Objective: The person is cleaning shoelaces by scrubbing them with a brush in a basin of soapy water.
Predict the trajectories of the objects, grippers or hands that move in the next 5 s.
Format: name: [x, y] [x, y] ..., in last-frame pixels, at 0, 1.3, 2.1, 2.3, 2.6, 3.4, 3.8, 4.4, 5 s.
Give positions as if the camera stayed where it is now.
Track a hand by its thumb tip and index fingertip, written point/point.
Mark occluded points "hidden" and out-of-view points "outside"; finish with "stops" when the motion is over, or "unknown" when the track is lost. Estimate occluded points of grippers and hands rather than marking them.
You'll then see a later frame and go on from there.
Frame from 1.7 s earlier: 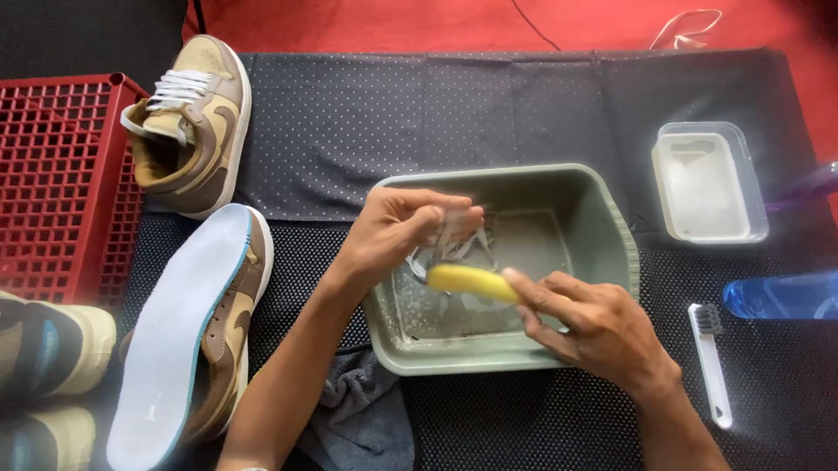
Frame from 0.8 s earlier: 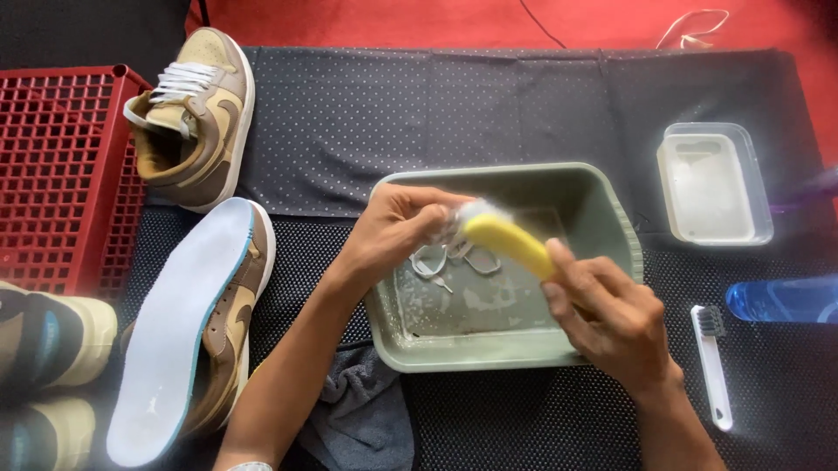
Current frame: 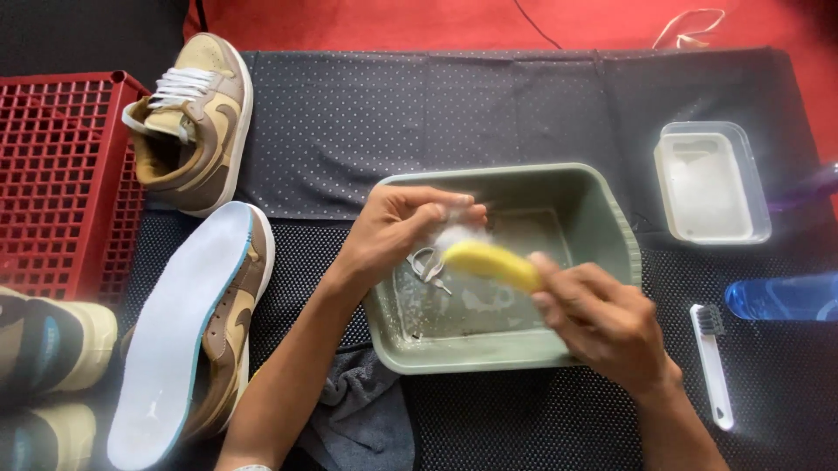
yellow scrub brush: [507, 266] [502, 258] [521, 246] [487, 282] [489, 281] [487, 286] [485, 290] [509, 245] [493, 273]
white shoelace: [432, 253] [432, 251] [446, 247] [445, 237] [446, 238] [449, 239] [446, 238] [439, 248] [442, 237]
right hand: [540, 295]/[540, 258] [534, 297]/[530, 250] [546, 292]/[548, 248] [521, 310]/[515, 269] [524, 312]/[512, 268] [522, 313]/[511, 274] [521, 315]/[508, 276] [543, 286]/[542, 241] [531, 304]/[522, 264]

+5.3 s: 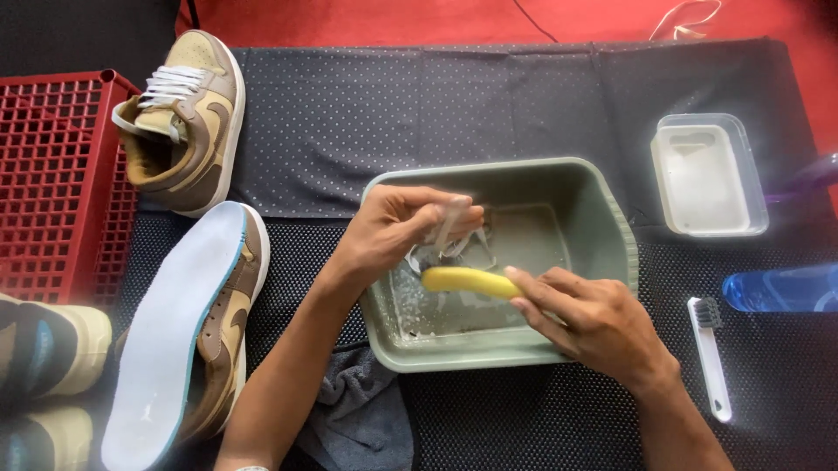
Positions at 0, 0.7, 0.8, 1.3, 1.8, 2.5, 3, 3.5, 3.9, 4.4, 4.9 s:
yellow scrub brush: [483, 283] [491, 271] [482, 287] [507, 254] [495, 264] [506, 250] [499, 251] [478, 292] [475, 296] [509, 249] [496, 254]
white shoelace: [443, 238] [435, 239] [440, 239] [430, 248] [427, 247] [424, 250] [424, 247] [435, 239] [436, 237] [430, 247] [426, 250]
right hand: [519, 307]/[509, 270] [525, 304]/[516, 262] [521, 312]/[506, 275] [544, 289]/[543, 254] [528, 301]/[521, 261] [542, 286]/[539, 249] [531, 289]/[530, 245] [515, 319]/[497, 280] [515, 320]/[496, 283] [540, 292]/[545, 251] [529, 293]/[523, 250]

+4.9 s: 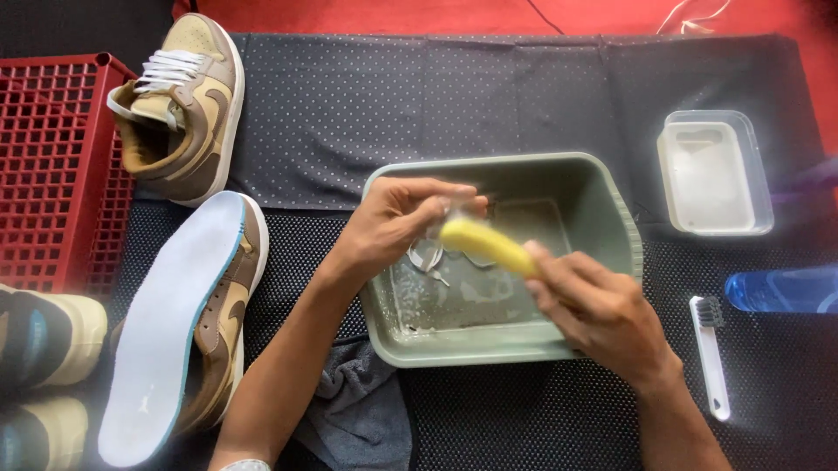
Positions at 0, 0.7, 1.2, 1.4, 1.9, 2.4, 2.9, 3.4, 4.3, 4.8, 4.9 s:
yellow scrub brush: [500, 249] [513, 239] [488, 269] [512, 246] [495, 259] [482, 279] [519, 240] [493, 258] [479, 281] [501, 252] [495, 256]
white shoelace: [429, 243] [438, 240] [438, 231] [433, 241] [430, 239] [442, 231] [439, 242] [428, 239] [440, 231] [426, 239] [425, 241]
right hand: [533, 288]/[528, 245] [542, 279]/[546, 236] [524, 307]/[516, 260] [543, 285]/[549, 245] [529, 299]/[522, 252] [520, 309]/[510, 269] [548, 283]/[557, 243] [528, 296]/[520, 253] [517, 307]/[503, 270] [536, 286]/[536, 245] [528, 292]/[521, 247]

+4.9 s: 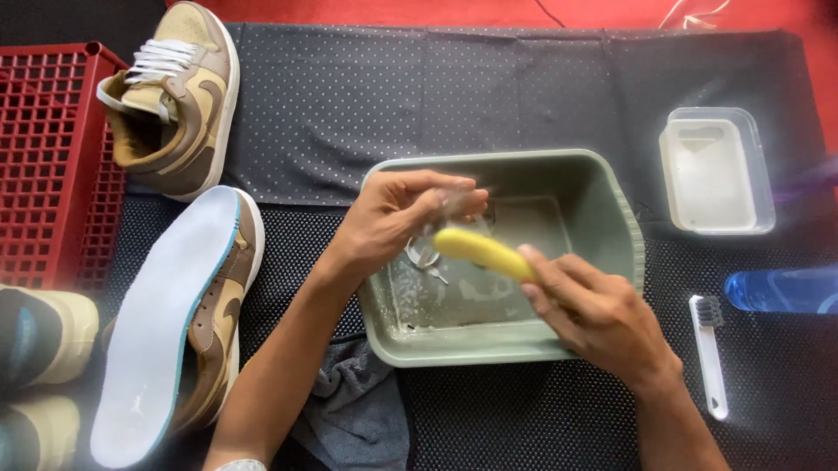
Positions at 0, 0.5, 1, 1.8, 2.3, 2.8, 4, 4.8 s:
yellow scrub brush: [496, 255] [482, 281] [488, 272] [494, 262] [522, 230] [483, 274] stops
white shoelace: [426, 241] [441, 229] [437, 228] [432, 228] [438, 236] [441, 228] stops
right hand: [530, 292]/[523, 246] [520, 315]/[505, 270] [529, 307]/[520, 263] [535, 298]/[531, 254] [552, 272]/[556, 234] [522, 304]/[512, 260] [523, 306]/[511, 263] [519, 308]/[508, 266]

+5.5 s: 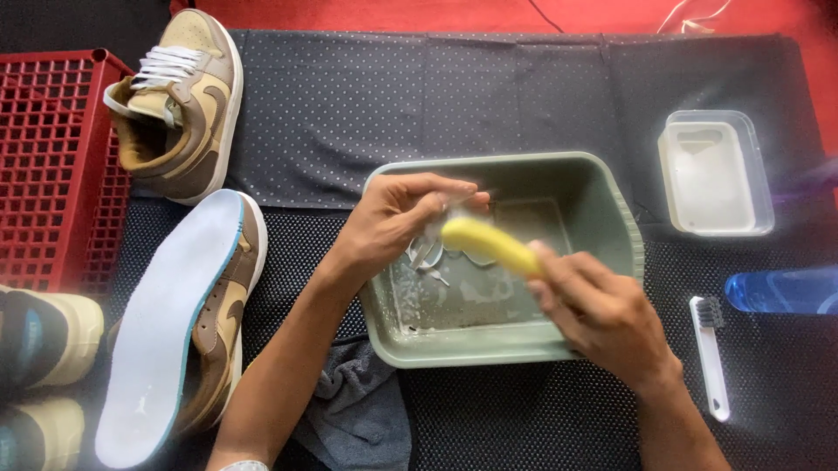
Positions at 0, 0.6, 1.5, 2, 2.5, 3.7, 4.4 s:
yellow scrub brush: [501, 247] [501, 253] [500, 249] [484, 277] [483, 280] [509, 250] [483, 283]
right hand: [538, 287]/[533, 245] [539, 290]/[541, 249] [538, 289]/[534, 245] [523, 309]/[512, 266] [524, 307]/[514, 270] [546, 288]/[549, 249] [522, 309]/[512, 271]

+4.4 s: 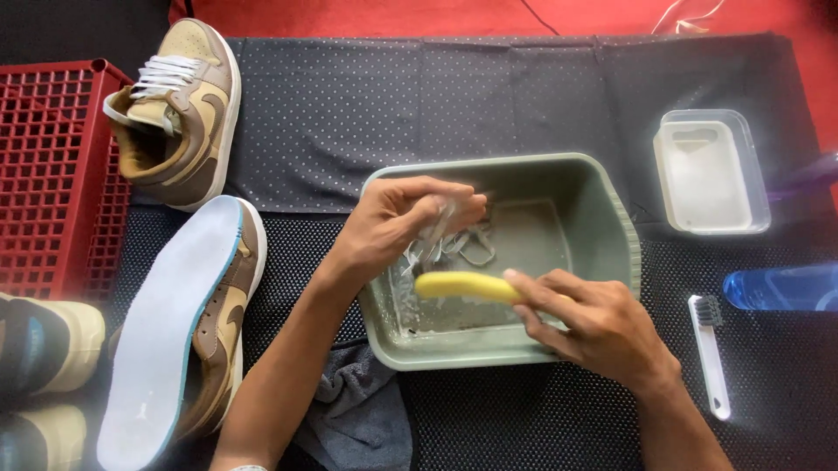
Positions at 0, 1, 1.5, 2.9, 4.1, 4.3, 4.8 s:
yellow scrub brush: [481, 285] [491, 263] [487, 268] [483, 277] [478, 282] [516, 234] [489, 267]
right hand: [520, 310]/[510, 273] [527, 300]/[518, 258] [528, 300]/[519, 260] [522, 309]/[512, 266] [518, 309]/[507, 270] [548, 278]/[555, 238] [526, 304]/[519, 260]

